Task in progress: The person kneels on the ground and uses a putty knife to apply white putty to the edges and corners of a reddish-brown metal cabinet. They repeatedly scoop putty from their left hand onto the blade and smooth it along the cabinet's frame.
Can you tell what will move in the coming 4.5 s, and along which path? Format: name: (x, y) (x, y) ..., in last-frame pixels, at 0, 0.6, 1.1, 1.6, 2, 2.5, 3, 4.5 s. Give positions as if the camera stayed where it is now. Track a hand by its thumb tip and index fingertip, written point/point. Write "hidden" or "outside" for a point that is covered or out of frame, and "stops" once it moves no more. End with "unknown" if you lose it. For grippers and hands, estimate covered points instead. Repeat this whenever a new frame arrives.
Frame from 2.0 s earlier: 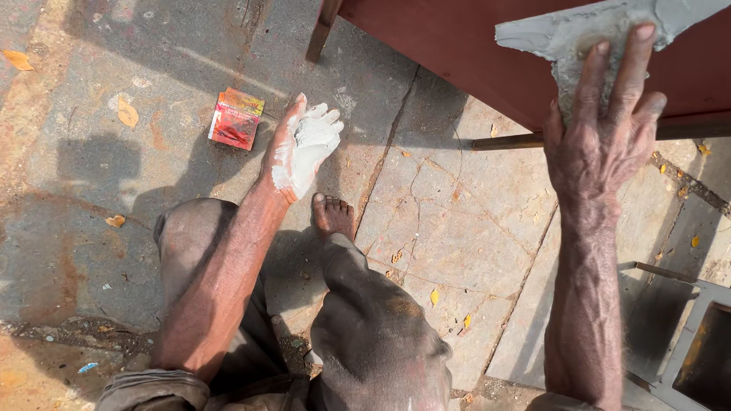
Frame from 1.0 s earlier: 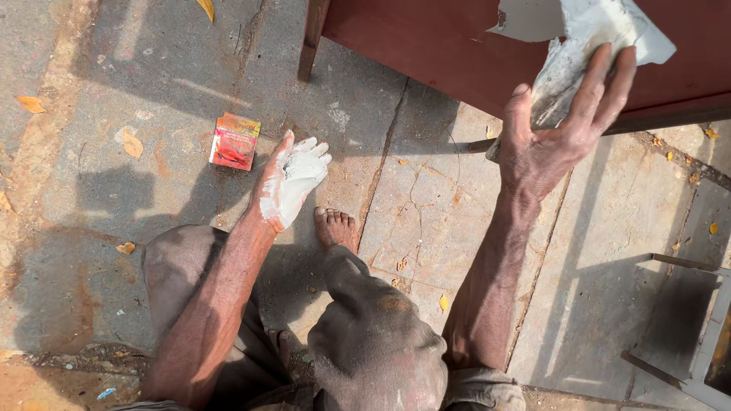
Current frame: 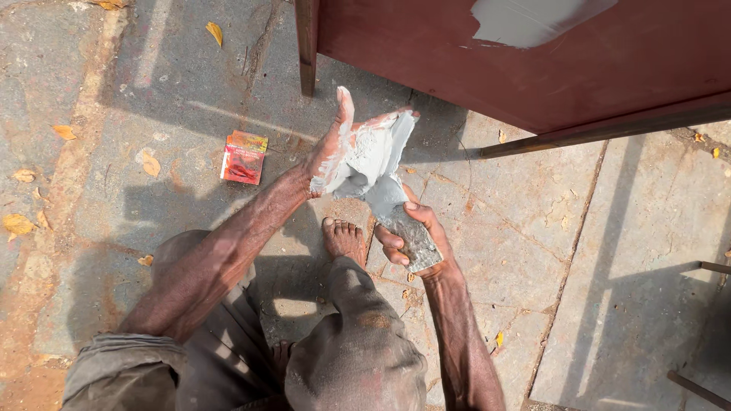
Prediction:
wide metal putty knife: (392, 196) (370, 167) (414, 214) (452, 216) (600, 135) (555, 126) (583, 69) (557, 149)
left hand: (348, 106)/(409, 121) (320, 109)/(373, 132) (357, 113)/(399, 120) (324, 89)/(362, 112) (303, 166)/(334, 182) (280, 176)/(309, 188) (292, 161)/(323, 170) (289, 133)/(341, 133)
right hand: (412, 208)/(387, 182) (369, 221)/(386, 170) (400, 253)/(419, 205) (461, 247)/(448, 222) (580, 151)/(608, 133) (612, 112)/(626, 104) (577, 53)/(605, 74) (505, 203)/(579, 164)

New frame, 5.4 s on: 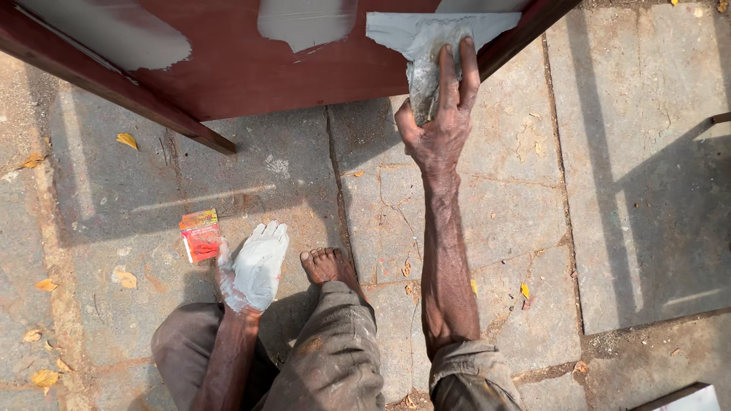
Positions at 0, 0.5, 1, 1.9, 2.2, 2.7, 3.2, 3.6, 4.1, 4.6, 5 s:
wide metal putty knife: (432, 48) (397, 210) (323, 233) (304, 255) (289, 248) (245, 225) (318, 204) (317, 224) (370, 204) (414, 129) (381, 128)
left hand: (218, 242)/(264, 220) (245, 194)/(310, 186) (110, 216)/(197, 154) (289, 205)/(313, 195) (176, 194)/(234, 162) (195, 223)/(237, 185) (182, 210)/(225, 162) (280, 162)/(286, 170) (189, 191)/(238, 175) (208, 209)/(235, 212) (223, 210)/(251, 210)
right hand: (414, 104)/(446, 52) (430, 242)/(390, 220) (339, 262)/(326, 216) (327, 264)/(283, 280) (322, 240)/(282, 266) (284, 253)/(247, 217) (331, 229)/(305, 187) (331, 246)/(314, 207) (394, 227)/(377, 210) (407, 130)/(434, 107) (409, 114)/(417, 100)

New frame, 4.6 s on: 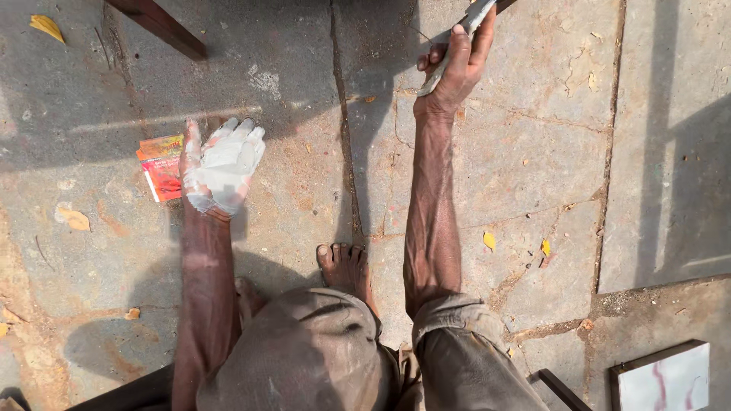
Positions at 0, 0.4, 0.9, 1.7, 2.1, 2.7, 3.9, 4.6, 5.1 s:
wide metal putty knife: (468, 25) (423, 20) (365, 13) (309, 150) (311, 178) (483, 10) (396, 122) (451, 58) outside
left hand: (184, 127)/(221, 134) (205, 129)/(241, 134) (216, 117)/(257, 115) (183, 96)/(243, 50) (225, 60)/(290, 62) (218, 108)/(263, 103) (249, 101)/(316, 80) (196, 100)/(255, 73) (206, 114)/(257, 93)
right hand: (462, 24)/outside outside outside (334, 204)/(319, 144) (339, 223)/(320, 174) (477, 14)/outside (400, 170)/(390, 120) (439, 97)/(462, 62) (426, 57)/outside

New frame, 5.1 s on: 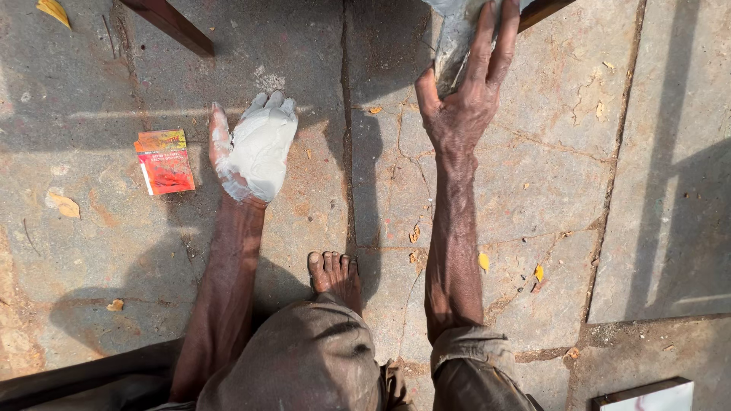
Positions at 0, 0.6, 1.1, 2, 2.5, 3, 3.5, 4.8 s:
wide metal putty knife: (459, 23) (457, 27) (459, 138) (306, 199) (382, 71) (321, 48) (263, 45) (359, 27)
left hand: (210, 113)/(263, 95) (224, 118)/(270, 104) (265, 106)/(321, 100) (199, 51)/(306, 51) (137, 96)/(207, 82) (131, 114)/(189, 100) (113, 106)/(163, 89) (151, 113)/(210, 87)
right hand: (436, 76)/(485, 25) (436, 52)/outside (483, 176)/(451, 143) (330, 231)/(314, 183) (371, 92)/(404, 59) (327, 14)/outside (234, 47)/(301, 6) (342, 49)/outside

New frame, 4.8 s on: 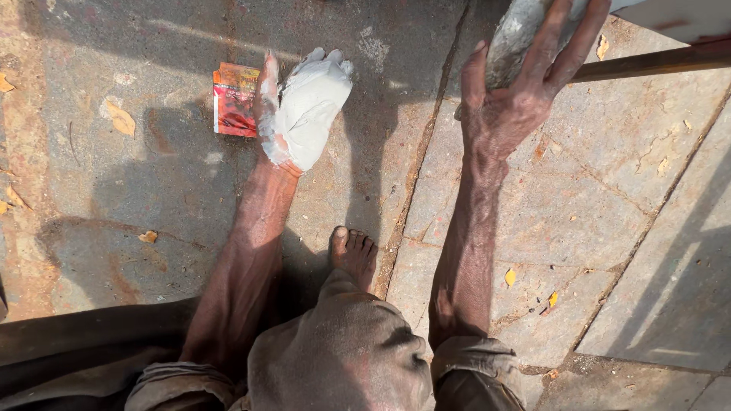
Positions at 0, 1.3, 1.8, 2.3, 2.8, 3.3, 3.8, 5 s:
wide metal putty knife: (523, 29) (513, 142) (526, 31) (476, 48) (384, 170) outside outside (431, 55)
left hand: (262, 50)/(323, 38) (276, 49)/(353, 42) (263, 62)/(331, 53) (283, 51)/(347, 44) (355, 31)/(404, 45) (263, 72)/(309, 62) (278, 80)/(317, 75) (307, 60)/(347, 52)
right hand: (488, 43)/(563, 5) (503, 176)/(526, 136) (491, 51)/(567, 5) (447, 76)/(493, 27) (396, 212)/(391, 160) (486, 49)/outside outside (426, 114)/(452, 58)

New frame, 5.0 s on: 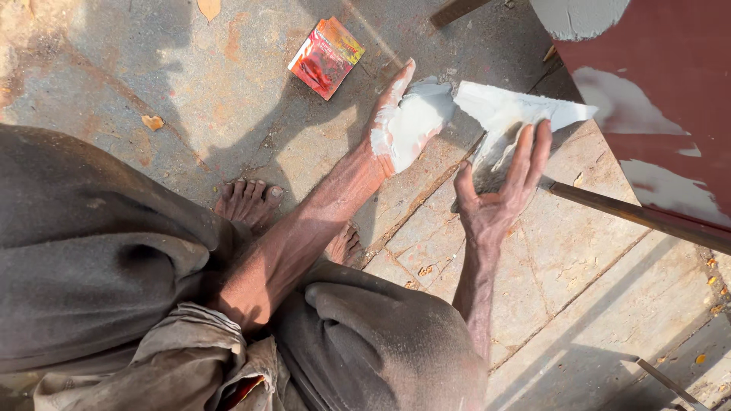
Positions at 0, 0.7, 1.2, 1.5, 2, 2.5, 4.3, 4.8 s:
wide metal putty knife: (508, 121) (589, 77) (590, 65) (560, 57) (496, 172) (417, 158) outside hidden
left hand: (405, 66)/(433, 79) (323, 22)/(390, 26) (313, 32)/(369, 35) (317, 35)/(367, 42) (351, 58)/(403, 87) (368, 43)/(429, 43) unknown
right hand: (471, 160)/(531, 132) (522, 100)/(598, 88) (540, 66)/(627, 55) (513, 55)/(585, 46) (513, 217)/(495, 168) (402, 201)/(423, 153) outside unknown

